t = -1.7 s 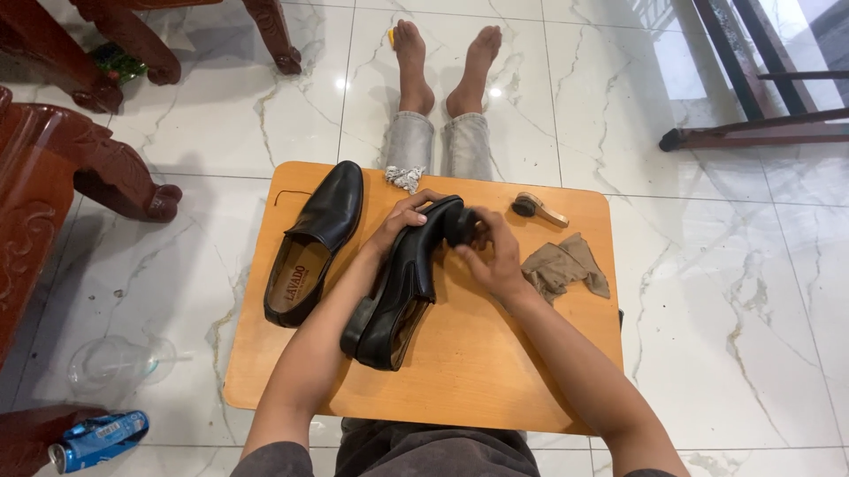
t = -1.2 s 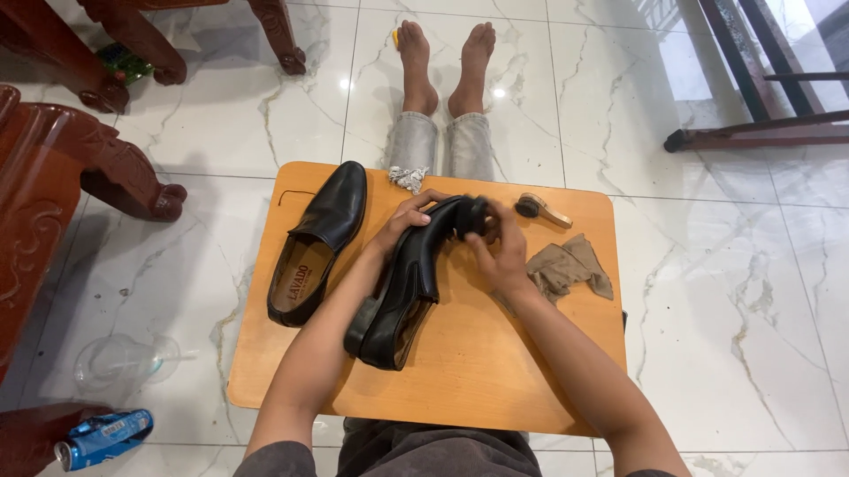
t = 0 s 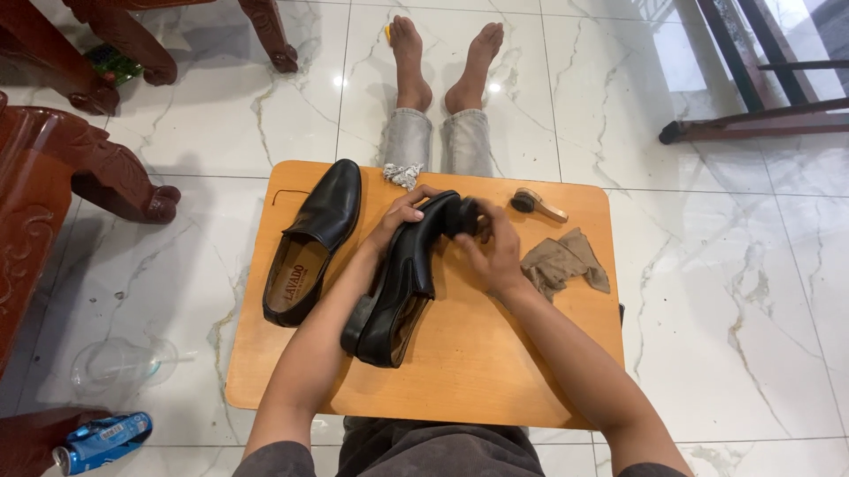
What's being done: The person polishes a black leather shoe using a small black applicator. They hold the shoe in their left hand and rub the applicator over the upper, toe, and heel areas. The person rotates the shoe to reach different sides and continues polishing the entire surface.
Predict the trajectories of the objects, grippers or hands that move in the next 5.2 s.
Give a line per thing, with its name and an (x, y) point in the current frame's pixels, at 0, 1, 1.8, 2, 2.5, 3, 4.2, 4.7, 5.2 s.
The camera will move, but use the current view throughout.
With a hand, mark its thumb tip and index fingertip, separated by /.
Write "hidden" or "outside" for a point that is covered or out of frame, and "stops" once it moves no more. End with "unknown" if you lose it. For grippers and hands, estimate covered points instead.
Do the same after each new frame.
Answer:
right hand: (450, 233)/(472, 197) (456, 232)/(481, 197) (440, 248)/(463, 206) (459, 227)/(484, 192) (452, 232)/(476, 194) (439, 249)/(464, 206) (455, 233)/(481, 199) (454, 230)/(479, 195) (443, 248)/(468, 207)

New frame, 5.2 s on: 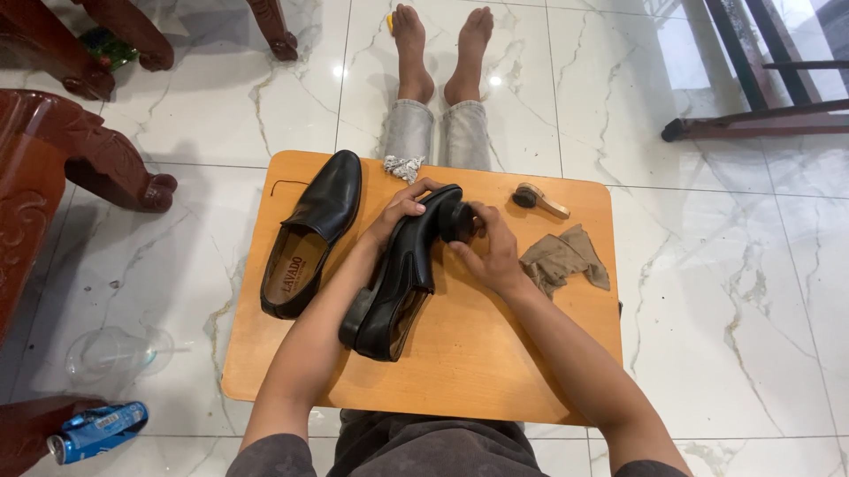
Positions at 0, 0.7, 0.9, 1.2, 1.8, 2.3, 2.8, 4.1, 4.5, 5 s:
black leather loafer: (399, 272) (400, 273) (398, 272) (398, 271) (398, 271) (398, 268) (396, 269) (414, 267) (416, 259) (405, 250)
small black polish applicator: (458, 221) (456, 216) (433, 246) (436, 240) (437, 242) (432, 244) (434, 251) (479, 209) (465, 214) (444, 245)
left hand: (420, 209)/(444, 191) (420, 208)/(442, 192) (420, 209)/(446, 193) (420, 208)/(447, 189) (423, 210)/(451, 189) (416, 199)/(444, 182) (414, 196)/(441, 193) (426, 203)/(446, 188) (420, 211)/(431, 183) (404, 207)/(417, 173)
right hand: (446, 243)/(471, 202) (446, 235)/(467, 198) (424, 270)/(440, 222) (430, 267)/(444, 221) (437, 266)/(446, 220) (439, 266)/(442, 221) (438, 269)/(443, 224) (471, 222)/(486, 186) (461, 230)/(474, 194) (450, 260)/(451, 226)

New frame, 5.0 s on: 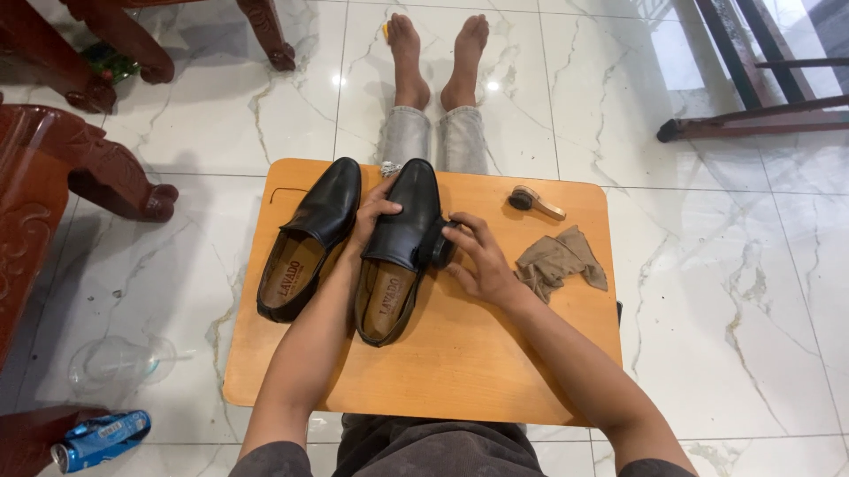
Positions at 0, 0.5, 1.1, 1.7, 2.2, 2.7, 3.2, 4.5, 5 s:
black leather loafer: (399, 252) (402, 250) (403, 261) (401, 264) (406, 275) stops
small black polish applicator: (436, 245) (452, 229) (465, 215) (461, 223) (469, 219) (466, 223) (467, 222) (478, 211) (470, 219)
left hand: (397, 209)/(410, 175) (394, 207)/(404, 174) (406, 221)/(425, 186) (416, 219)/(428, 195) (429, 234)/(443, 194) (430, 234)/(442, 199) (430, 232)/(442, 199) (436, 237)/(448, 201) (440, 241)/(452, 206)
right hand: (443, 260)/(442, 226) (454, 246)/(459, 210) (453, 236)/(474, 194) (458, 236)/(473, 203) (466, 226)/(482, 231) (455, 238)/(479, 236) (461, 237)/(480, 233) (475, 219)/(481, 193) (464, 231)/(473, 202)

